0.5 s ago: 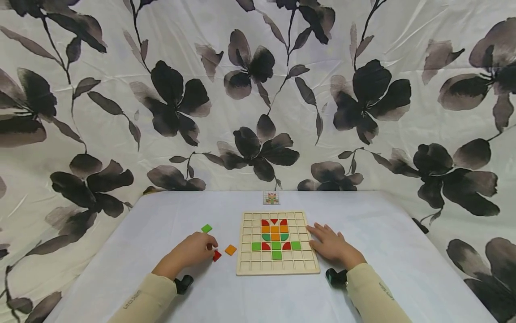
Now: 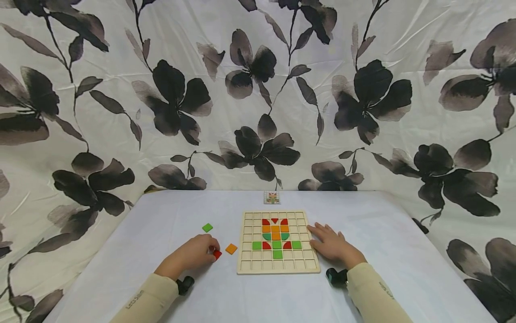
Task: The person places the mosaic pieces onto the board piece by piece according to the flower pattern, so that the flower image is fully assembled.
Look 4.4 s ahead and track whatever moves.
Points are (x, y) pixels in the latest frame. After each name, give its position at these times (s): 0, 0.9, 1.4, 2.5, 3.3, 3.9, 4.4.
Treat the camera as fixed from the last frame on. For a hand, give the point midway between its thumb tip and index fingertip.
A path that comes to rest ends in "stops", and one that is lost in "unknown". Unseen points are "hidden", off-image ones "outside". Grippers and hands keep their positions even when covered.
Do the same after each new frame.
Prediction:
orange square tile: hidden (195, 243) (198, 238) (267, 250) (268, 254) stops
left hand: (210, 255) (190, 245) (194, 240) (262, 251) (262, 257) (232, 237) (201, 230)

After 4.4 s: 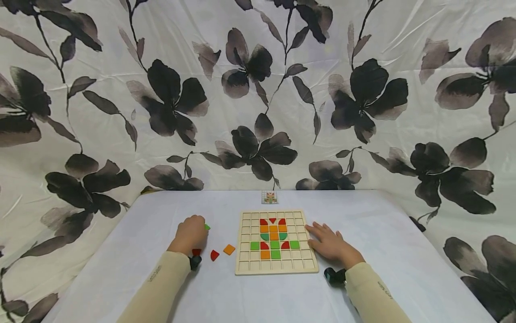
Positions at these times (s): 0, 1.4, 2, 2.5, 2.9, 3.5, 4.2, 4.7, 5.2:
green square tile: (207, 228) (244, 235) (265, 248) (291, 253) (296, 253) (290, 255) (276, 263) stops
left hand: (198, 231) (240, 236) (259, 249) (283, 251) (288, 250) (282, 253) (269, 262) (267, 264) (222, 247)

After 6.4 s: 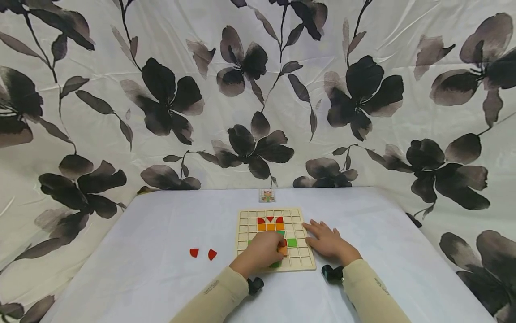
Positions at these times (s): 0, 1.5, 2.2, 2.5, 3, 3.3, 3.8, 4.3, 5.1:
red quarter-circle tile: (212, 254) (212, 254) (217, 252) (241, 253) (253, 252) stops
red quarter-circle tile: (194, 252) (194, 252) (194, 252) (194, 252) (194, 252) (194, 252) (194, 252) (200, 251) (208, 249)
left hand: (275, 250) (208, 247) (212, 254) (236, 253) (248, 255) (249, 255) (246, 254) (201, 243) (203, 249)

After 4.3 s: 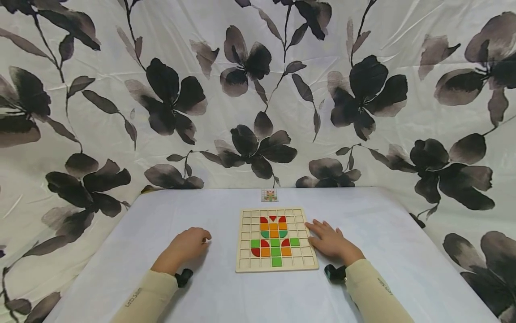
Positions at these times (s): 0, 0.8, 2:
red quarter-circle tile: (202, 249) (211, 247) (290, 249)
left hand: (204, 242) (207, 248) (284, 244)

